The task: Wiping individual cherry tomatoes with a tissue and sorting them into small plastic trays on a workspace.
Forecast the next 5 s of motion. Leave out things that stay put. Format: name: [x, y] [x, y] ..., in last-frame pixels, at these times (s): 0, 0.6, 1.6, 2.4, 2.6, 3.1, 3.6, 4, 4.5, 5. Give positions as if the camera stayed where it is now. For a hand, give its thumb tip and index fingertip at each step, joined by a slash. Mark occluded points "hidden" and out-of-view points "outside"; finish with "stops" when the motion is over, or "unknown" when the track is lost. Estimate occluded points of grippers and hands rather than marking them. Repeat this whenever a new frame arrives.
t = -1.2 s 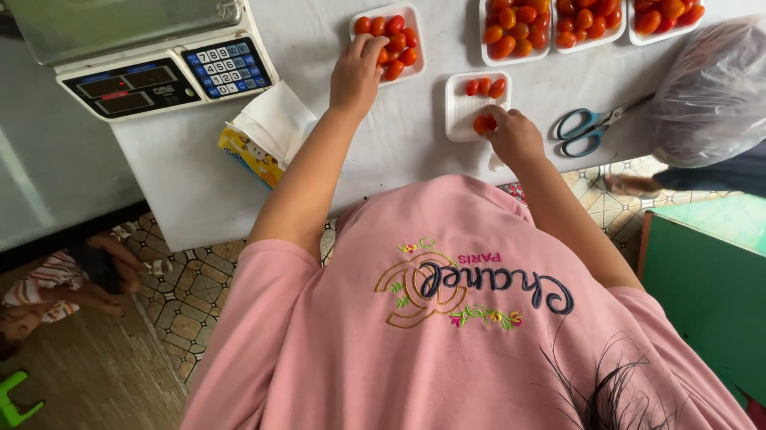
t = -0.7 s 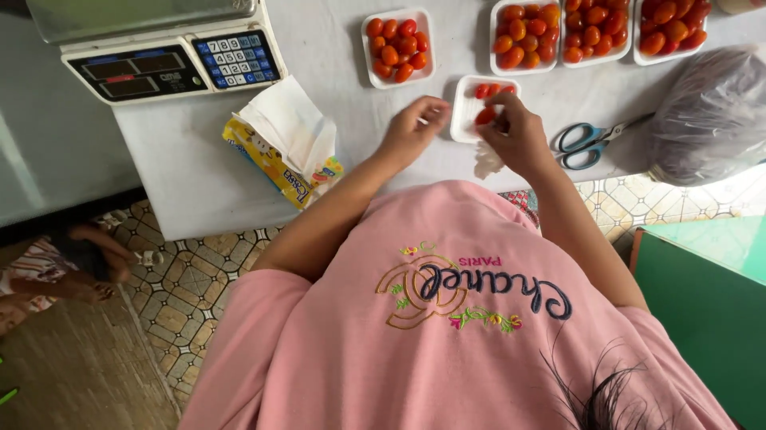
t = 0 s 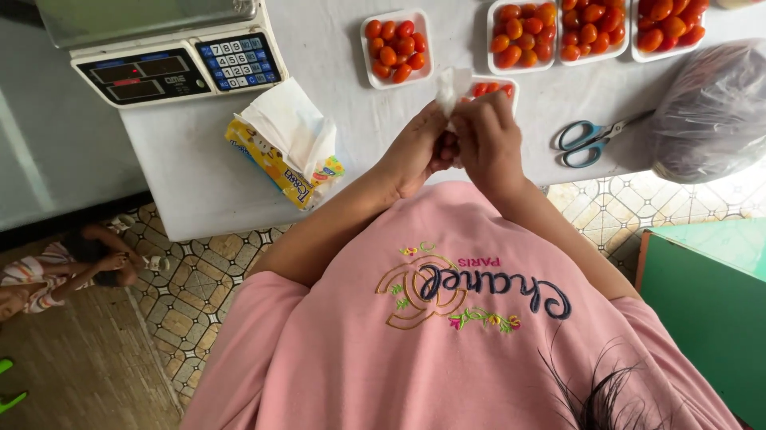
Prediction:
crumpled white tissue: [454, 93] [445, 82] [457, 112] [457, 125] [437, 120] [470, 103] [508, 99] [490, 134] [462, 108] [446, 102]
red cherry tomato: [452, 109] [449, 106] [448, 114] [449, 105] [452, 110] [462, 122] hidden hidden hidden hidden
red cherry tomato: hidden hidden hidden hidden hidden hidden [481, 127] [481, 127] [456, 105] [451, 108]
left hand: [449, 107]/[460, 118] [442, 94]/[453, 103] [444, 111]/[444, 89] [447, 115]/[430, 94] [431, 105]/[430, 103] [464, 130]/[467, 107] [398, 39]/[402, 26] [393, 34]/[400, 26] [441, 99]/[437, 101] [447, 99]/[444, 106]
right hand: [459, 116]/[456, 114] [447, 121]/[457, 78] [477, 110]/[461, 96] [470, 114]/[453, 95] [463, 102]/[442, 90] [475, 121]/[468, 105] [516, 113]/[508, 102] [508, 119]/[498, 113] [454, 116]/[460, 86] [447, 120]/[451, 86]

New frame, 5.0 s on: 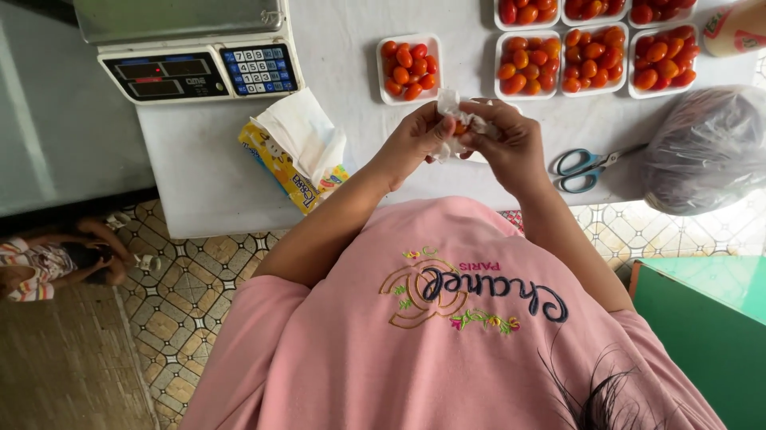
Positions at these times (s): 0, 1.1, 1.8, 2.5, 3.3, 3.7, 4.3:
crumpled white tissue: [457, 119] [460, 136] [479, 130] [497, 123] [470, 119] [488, 126] [471, 155]
red cherry tomato: [460, 127] hidden hidden [487, 150] [479, 149] [476, 149] [447, 126]
left hand: [459, 116]/[455, 123] [469, 155]/[476, 135] [465, 132]/[472, 125] [478, 146]/[489, 135] [458, 128]/[469, 127] [477, 153]/[472, 132] [450, 130]/[450, 115]
right hand: [457, 136]/[462, 106] [482, 145]/[470, 128] [494, 130]/[482, 110] [516, 117]/[510, 109] [470, 137]/[475, 110] [488, 124]/[478, 127] [480, 145]/[470, 157]

